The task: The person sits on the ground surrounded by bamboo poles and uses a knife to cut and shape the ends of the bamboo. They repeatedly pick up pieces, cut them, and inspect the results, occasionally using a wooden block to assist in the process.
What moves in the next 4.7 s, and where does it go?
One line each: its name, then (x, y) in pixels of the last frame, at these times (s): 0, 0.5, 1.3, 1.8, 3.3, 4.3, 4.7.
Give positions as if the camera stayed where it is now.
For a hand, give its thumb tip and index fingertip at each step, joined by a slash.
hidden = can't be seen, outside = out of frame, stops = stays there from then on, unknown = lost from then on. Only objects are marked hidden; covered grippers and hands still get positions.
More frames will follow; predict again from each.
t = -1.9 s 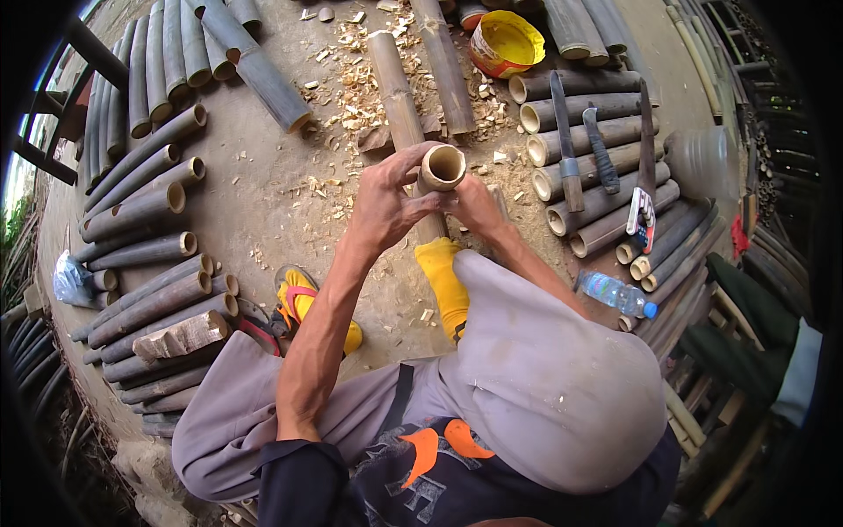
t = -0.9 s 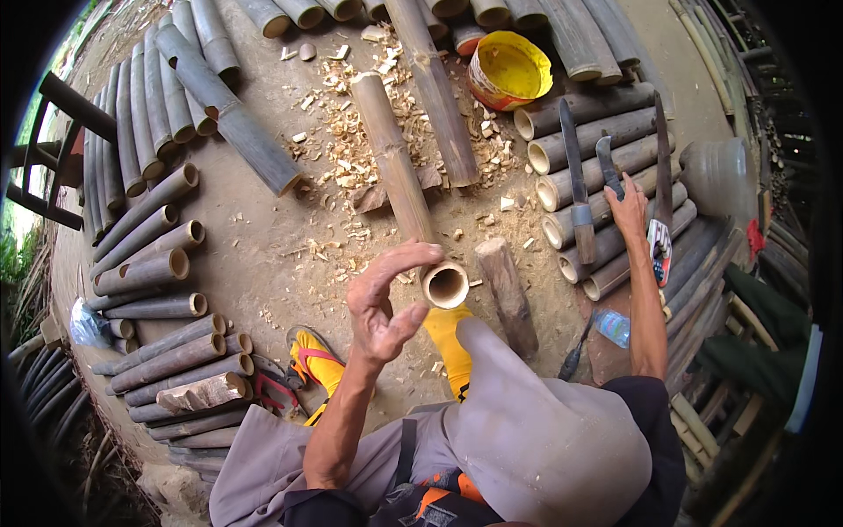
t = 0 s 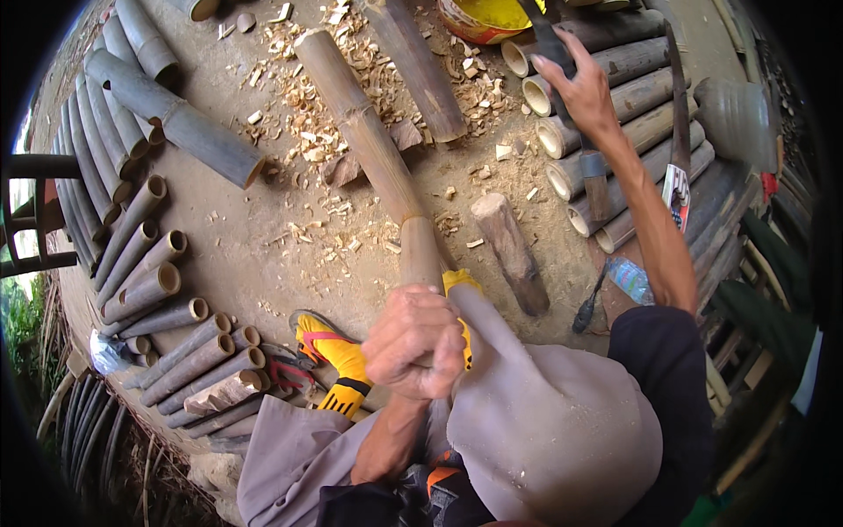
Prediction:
short brown bamboo tube: (420, 263) (262, 209) (294, 193) stops
small curved knife with black handle: (548, 40) (499, 231) (461, 247) (457, 237) (336, 233) (392, 307) (384, 293)
left hand: (445, 326)/(451, 335) (338, 246)/(290, 223) (460, 235)/(477, 233) (453, 224)/(469, 214) (319, 253)/(319, 235) (395, 329)/(381, 314) (376, 330)/(360, 315)
right hand: (540, 58)/(550, 28) (515, 252)/(493, 212) (503, 251)/(466, 234) (495, 217)/(472, 217) (352, 266)/(347, 234) (394, 309)/(386, 309) (374, 310)/(362, 309)

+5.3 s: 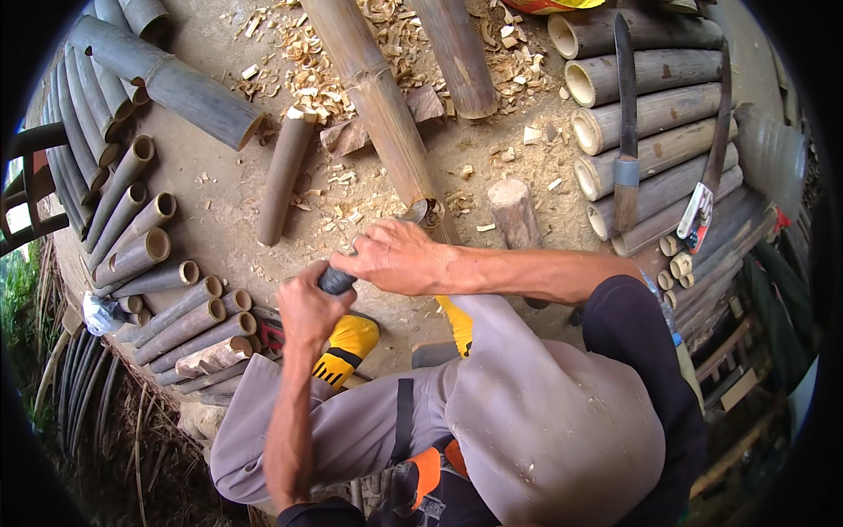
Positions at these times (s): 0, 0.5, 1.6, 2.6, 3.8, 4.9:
short brown bamboo tube: (283, 177) (283, 177) (285, 157) (397, 294) (397, 325) (482, 219)
small curved knife with black handle: (356, 263) (362, 216) (671, 114) (673, 157) stops
thick wooden mallet block: (516, 221) (516, 221) (516, 221) (516, 221) (516, 221) (634, 244)
left hand: (343, 288)/(333, 268) (331, 214)/(334, 204) (299, 181)/(271, 163) (408, 218)/(408, 187) (527, 261)/(497, 242) (586, 197)/(571, 179)
right hand: (367, 265)/(342, 257) (375, 225)/(358, 191) (659, 135)/(675, 117) (468, 309)/(434, 276) (453, 354)/(455, 264) (595, 333)/(675, 279)

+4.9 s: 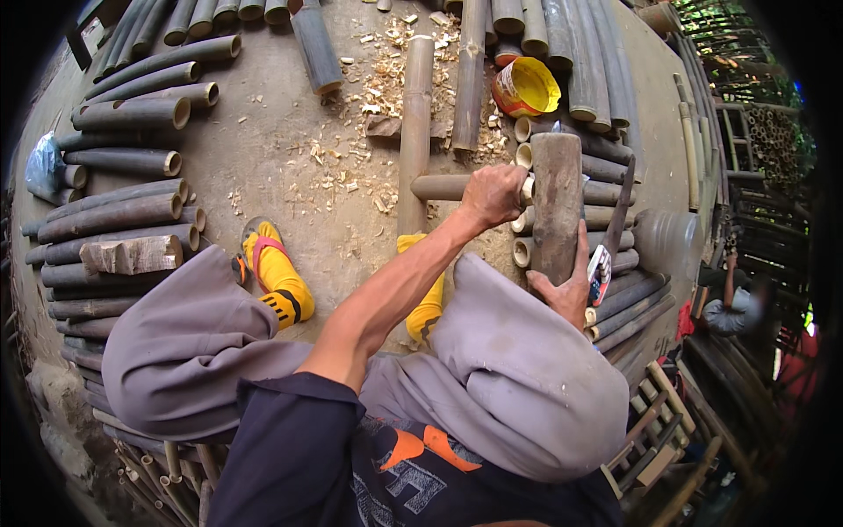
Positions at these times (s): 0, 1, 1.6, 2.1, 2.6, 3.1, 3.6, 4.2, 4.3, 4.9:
short brown bamboo tube: (461, 188) (463, 189) (453, 189) (373, 182) (450, 193) (455, 186) (461, 188) (457, 186) (460, 188) (447, 190)
thick wooden mallet block: (556, 207) (552, 216) (537, 234) (454, 269) (456, 259) (460, 241) (505, 230) (578, 213) (604, 231) (464, 245)
left hand: (524, 196)/(518, 178) (520, 202)/(520, 182) (501, 200)/(502, 179) (363, 180)/(355, 160) (466, 199)/(461, 177) (477, 193)/(469, 167) (506, 198)/(508, 175) (499, 196)/(501, 175) (501, 197)/(503, 176) (480, 209)/(481, 177)
right hand: (535, 276)/(585, 225) (530, 274)/(591, 249) (501, 292)/(555, 255) (442, 314)/(475, 285) (473, 183)/(493, 157) (510, 170)/(517, 156) (496, 302)/(534, 271) (551, 268)/(610, 221) (559, 260)/(630, 243) (486, 275)/(513, 249)

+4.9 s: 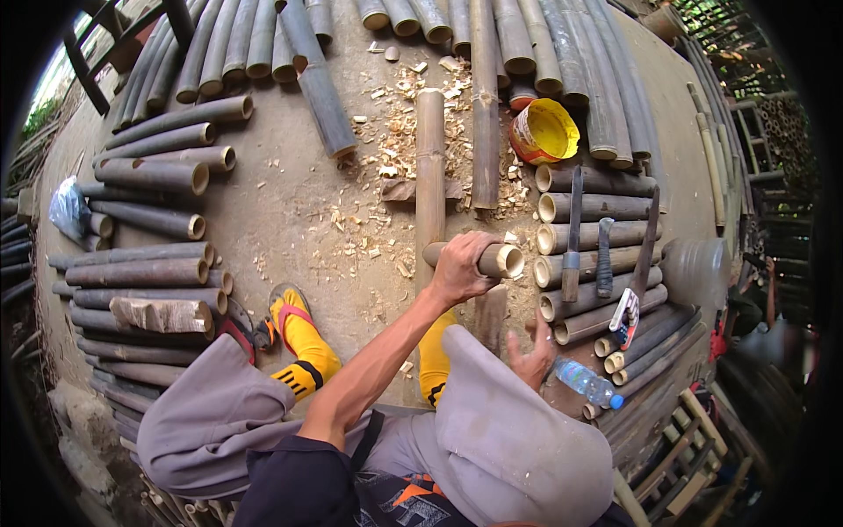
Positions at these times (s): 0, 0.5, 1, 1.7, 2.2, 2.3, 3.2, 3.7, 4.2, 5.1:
short brown bamboo tube: (474, 258) (473, 260) (477, 254) (477, 257) (473, 270) (476, 255) (520, 266) (303, 192) (302, 196) (299, 211)
long dark brown bamboo pole: (485, 90) (485, 90) (485, 90) (485, 90) (485, 90) (485, 90) (485, 90) (504, 92) (473, 124) (279, 142)
left hand: (508, 276)/(508, 244) (482, 276)/(479, 253) (480, 271)/(474, 255) (483, 272)/(478, 253) (487, 269)/(482, 253) (486, 269)/(480, 253) (506, 286)/(500, 261) (303, 204)/(287, 184) (432, 150)/(501, 117) (326, 234)/(288, 197)
right hand: (513, 339)/(542, 312) (493, 242)/(491, 266) (481, 241)/(486, 267) (483, 229)/(486, 257) (488, 239)/(489, 266) (485, 227)/(485, 254) (545, 210)/(531, 208) (479, 186)/(504, 169) (581, 283)/(606, 238) (644, 304)/(649, 268)

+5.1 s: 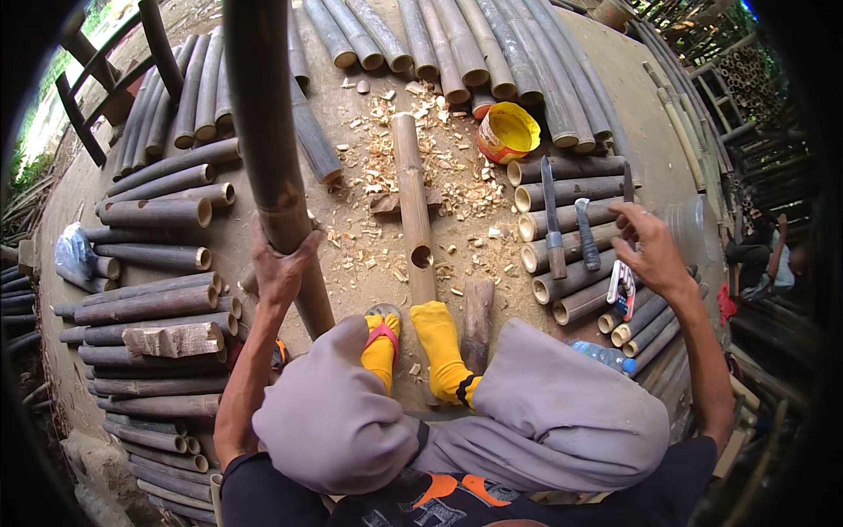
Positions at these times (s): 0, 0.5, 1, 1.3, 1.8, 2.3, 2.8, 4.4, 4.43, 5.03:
tan bamboo pole with round hole: (416, 227) (422, 249) (428, 237) (418, 202) (427, 173) (395, 217) (400, 271) (391, 278) (391, 276) (405, 253)
long dark brown bamboo pole: (270, 165) (242, 171) (318, 186) (315, 206) (340, 215) (331, 213) (378, 250) (378, 252) (378, 252) (387, 236)
notched wooden support block: (404, 204) (404, 204) (404, 204) (391, 200) (393, 178) (377, 182) stops
black and orange tape measure: (279, 354) (279, 354) hidden hidden hidden hidden hidden (256, 352) (250, 344) (274, 279)
left hand: (318, 235)/(283, 209) (302, 266)/(282, 249) (342, 273)/(320, 251) (335, 274)/(314, 254) (347, 250)/(329, 230) (334, 251)/(314, 225) (366, 278)/(354, 249) (269, 364)/(246, 337) (264, 360)/(240, 332) (349, 289)/(342, 256)
right hand: (615, 245)/(610, 212) (410, 258)/(428, 243) (417, 251)/(432, 234) (413, 185)/(425, 176) (414, 148)/(426, 146) (384, 212)/(404, 207) (387, 268)/(406, 273) (403, 254)/(414, 258) (403, 254)/(414, 258) (391, 263)/(399, 272)

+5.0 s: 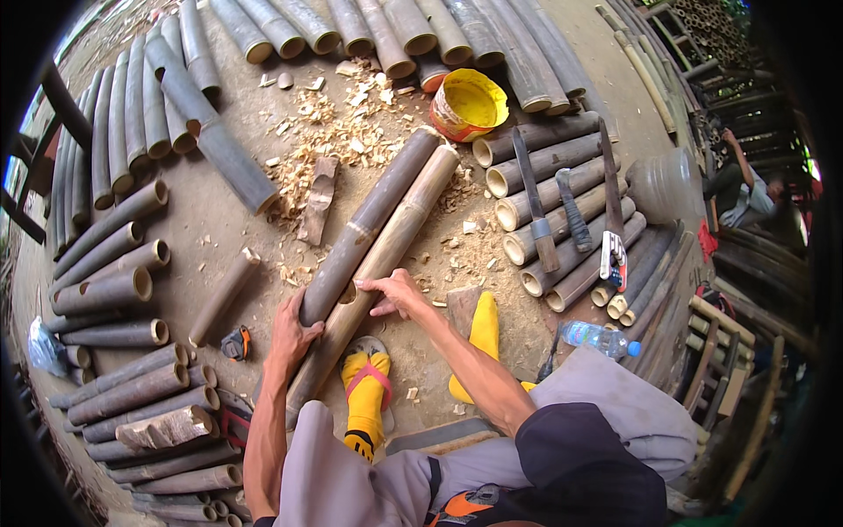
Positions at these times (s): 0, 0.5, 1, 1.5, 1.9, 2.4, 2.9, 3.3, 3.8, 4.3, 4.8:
small curved knife with black handle: (573, 211) (573, 211) (573, 211) (573, 211) (573, 211) (573, 211) (573, 211) (573, 211) (573, 211) (572, 193) (580, 176)
tan bamboo pole with round hole: (374, 271) (370, 278) (364, 289) (358, 301) (364, 294) (359, 298) (362, 301) (363, 295) (360, 294) (367, 300) (367, 300)
long dark brown bamboo pole: (349, 253) (338, 263) (337, 272) (331, 284) (337, 275) (334, 277) (336, 283) (337, 277) (337, 274) (339, 286) (339, 286)
left hand: (321, 327)/(304, 289) (334, 348)/(295, 299) (340, 362)/(312, 304) (340, 360)/(304, 312) (340, 359)/(299, 314) (344, 353)/(302, 312) (352, 352)/(311, 313) (347, 355)/(307, 316) (346, 356)/(307, 315) (354, 350)/(314, 309) (362, 337)/(320, 298)
right hand: (361, 289)/(372, 292) (369, 282)/(380, 290) (440, 175)/(441, 145) (437, 180)/(439, 154) (438, 180)/(438, 157) (435, 186)/(437, 165) (441, 180)/(443, 165) (433, 185)/(436, 167) (434, 186)/(437, 166) (564, 203)/(574, 188) (568, 175)/(579, 164)

